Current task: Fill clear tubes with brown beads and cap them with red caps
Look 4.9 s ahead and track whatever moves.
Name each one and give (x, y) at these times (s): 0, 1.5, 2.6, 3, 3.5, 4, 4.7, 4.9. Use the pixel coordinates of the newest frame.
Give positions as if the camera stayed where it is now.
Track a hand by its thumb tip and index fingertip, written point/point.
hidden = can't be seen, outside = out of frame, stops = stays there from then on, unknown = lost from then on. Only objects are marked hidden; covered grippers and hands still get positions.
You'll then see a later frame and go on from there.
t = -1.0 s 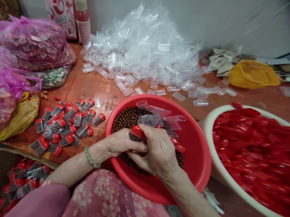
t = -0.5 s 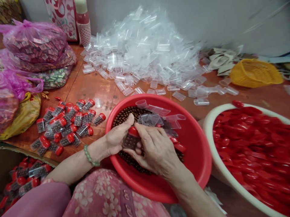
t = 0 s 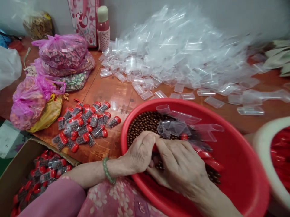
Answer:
clear plastic tube: hidden (145, 115) (164, 141) (160, 135) (169, 139) (165, 139) (163, 132) (161, 132)
left hand: (154, 136)/(162, 143) (143, 120)/(146, 112) (160, 151)/(163, 146) (163, 149)/(163, 140) (168, 152)/(173, 153) (175, 152)/(182, 143) (177, 146)/(178, 139) (181, 146)/(178, 139)
right hand: (149, 156)/(150, 140) (155, 139)/(156, 137) (168, 147)/(164, 137) (172, 138)/(163, 135) (170, 143)/(168, 136) (167, 144)/(164, 134) (161, 150)/(165, 122) (157, 152)/(167, 119)

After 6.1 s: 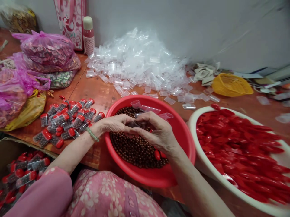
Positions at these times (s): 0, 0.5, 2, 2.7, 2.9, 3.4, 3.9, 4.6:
clear plastic tube: (134, 125) (136, 124) (136, 121) (135, 125) (140, 127) (142, 121) (137, 117) (139, 128)
red plastic cap: hidden hidden hidden (167, 127) (174, 120) (161, 118) (149, 123) (163, 117)
left hand: (143, 136)/(135, 135) (142, 133)/(138, 131) (141, 130)/(142, 128) (142, 131)/(142, 129) (147, 133)/(148, 130) (156, 128)/(148, 127) (153, 123)/(145, 120) (151, 136)/(150, 134)
right hand: (133, 127)/(137, 124) (137, 126)/(140, 126) (156, 139)/(150, 139) (161, 127)/(158, 125) (168, 118)/(161, 115) (173, 108)/(164, 103) (152, 124)/(148, 113) (161, 120)/(165, 108)

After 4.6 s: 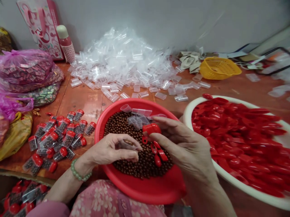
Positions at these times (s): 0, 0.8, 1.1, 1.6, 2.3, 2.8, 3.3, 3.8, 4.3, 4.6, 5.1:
clear plastic tube: (128, 145) (130, 144) (127, 144) (125, 144) (122, 148) (127, 143) (129, 142) (127, 143) (127, 145) (127, 144) (128, 141)
red plastic cap: (152, 130) (138, 139) (132, 138) (128, 133) (122, 135) (130, 131) (133, 130) (143, 125) (148, 141) (151, 143) (138, 129)
left hand: (142, 156)/(142, 150) (144, 152)/(146, 150) (140, 153)/(142, 151) (128, 160)/(132, 150) (119, 151)/(130, 148) (122, 137)/(133, 144) (134, 150)/(139, 148) (131, 147)/(138, 144) (135, 148)/(138, 149) (134, 147)/(137, 146) (134, 145)/(136, 144)
right hand: (150, 133)/(151, 119) (137, 144)/(139, 135) (133, 143)/(131, 137) (125, 151)/(124, 127) (116, 155)/(118, 129) (119, 152)/(125, 123) (133, 130)/(129, 126) (140, 126)/(136, 120) (137, 140)/(130, 143) (137, 143)/(138, 146) (133, 128)/(130, 124)

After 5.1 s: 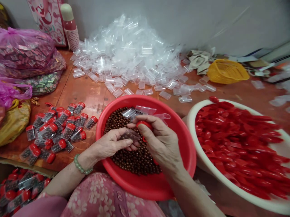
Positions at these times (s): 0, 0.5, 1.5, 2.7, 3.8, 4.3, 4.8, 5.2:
clear plastic tube: (131, 137) (127, 136) (125, 138) (96, 154) hidden hidden hidden hidden
red plastic cap: (144, 126) (132, 128) (127, 128) hidden hidden hidden hidden hidden
clear plastic tube: hidden hidden hidden hidden hidden (119, 138) (117, 142) (116, 147)
left hand: (138, 142)/(139, 140) (138, 142)/(138, 140) (133, 135)/(132, 140) (89, 131)/(102, 141) (102, 130)/(102, 119) (103, 130)/(103, 120) (103, 130)/(104, 121) (110, 137)/(113, 126)
right hand: (139, 124)/(136, 120) (132, 128)/(127, 123) (120, 141)/(125, 120) (99, 154)/(91, 137) (119, 131)/(114, 131) (121, 145)/(116, 139) (120, 139)/(119, 143) (119, 156)/(109, 146)

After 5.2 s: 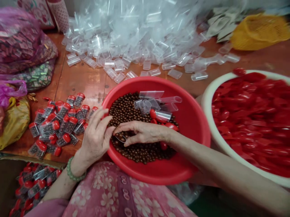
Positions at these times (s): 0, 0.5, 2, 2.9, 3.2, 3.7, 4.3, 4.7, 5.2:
clear plastic tube: (120, 137) (128, 130) (130, 128) (132, 129) (135, 132) (130, 128) (127, 122) (129, 124) (131, 123)
red plastic cap: hidden hidden hidden (157, 128) (155, 125) (144, 123) (144, 127) (141, 130) (141, 129)
left hand: (112, 129)/(115, 116) (132, 133)/(137, 118) (139, 135)/(139, 128) (143, 140)/(143, 134) (143, 138)/(143, 133) (144, 133)/(139, 130) (141, 127)/(137, 123) (146, 132)/(137, 127) (146, 130)/(142, 125)
right hand: (124, 146)/(113, 136) (134, 136)/(124, 130) (164, 131)/(162, 134) (165, 139)/(156, 138) (169, 129)/(164, 125) (153, 126)/(152, 125) (146, 135)/(140, 127) (143, 143)/(139, 139) (149, 133)/(139, 118)

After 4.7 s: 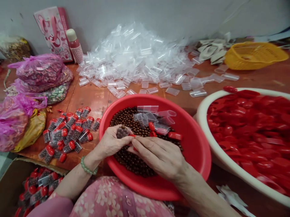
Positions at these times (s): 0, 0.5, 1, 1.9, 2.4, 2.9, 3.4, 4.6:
clear plastic tube: (124, 132) (125, 130) (130, 133) (130, 137) (128, 138) (128, 141) (128, 138) (128, 135)
red plastic cap: (132, 136) (135, 137) (145, 125) (136, 129) (131, 130) (131, 131) (128, 127) (130, 129)
left hand: (138, 138)/(132, 135) (136, 136)/(136, 133) (136, 138)/(139, 137) (139, 145)/(140, 143) (139, 142)/(136, 142) (136, 139)/(135, 148) (134, 136)/(134, 142) (135, 139)/(133, 142)
right hand: (135, 148)/(129, 142) (143, 141)/(132, 126) (145, 127)/(143, 124) (137, 132)/(135, 125) (134, 133)/(129, 129) (133, 130)/(129, 130) (121, 144)/(125, 122) (132, 132)/(126, 127)

